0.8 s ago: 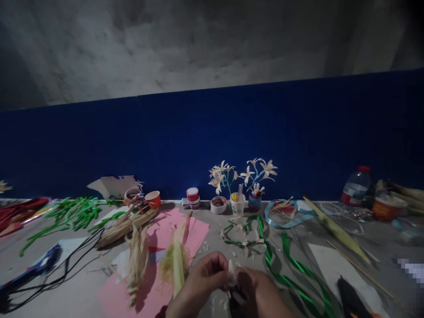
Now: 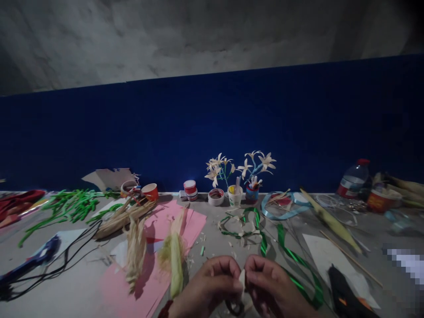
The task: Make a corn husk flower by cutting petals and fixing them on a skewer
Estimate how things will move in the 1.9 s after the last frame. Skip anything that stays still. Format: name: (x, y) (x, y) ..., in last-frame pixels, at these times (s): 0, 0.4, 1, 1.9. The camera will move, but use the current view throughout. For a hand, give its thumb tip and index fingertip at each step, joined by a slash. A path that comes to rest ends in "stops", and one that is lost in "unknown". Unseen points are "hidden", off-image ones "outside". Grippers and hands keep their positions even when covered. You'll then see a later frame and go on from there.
left hand: (241, 288)/(238, 283) (238, 281)/(242, 287) (237, 277)/(241, 281) (243, 270)/(244, 274)
right hand: (244, 269)/(251, 281) (249, 277)/(251, 285) (252, 274)/(254, 285) (257, 267)/(260, 280)

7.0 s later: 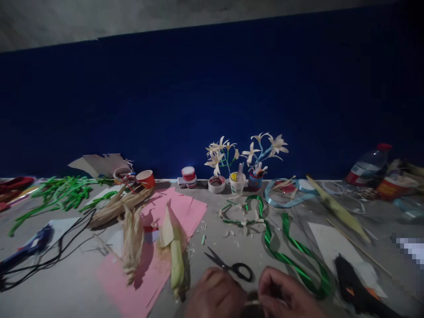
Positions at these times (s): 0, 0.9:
long narrow corn husk strip: (252, 303) (221, 277)
left hand: (243, 301)/(252, 307) (227, 276)/(225, 280)
right hand: (260, 293)/(264, 301) (242, 274)/(240, 278)

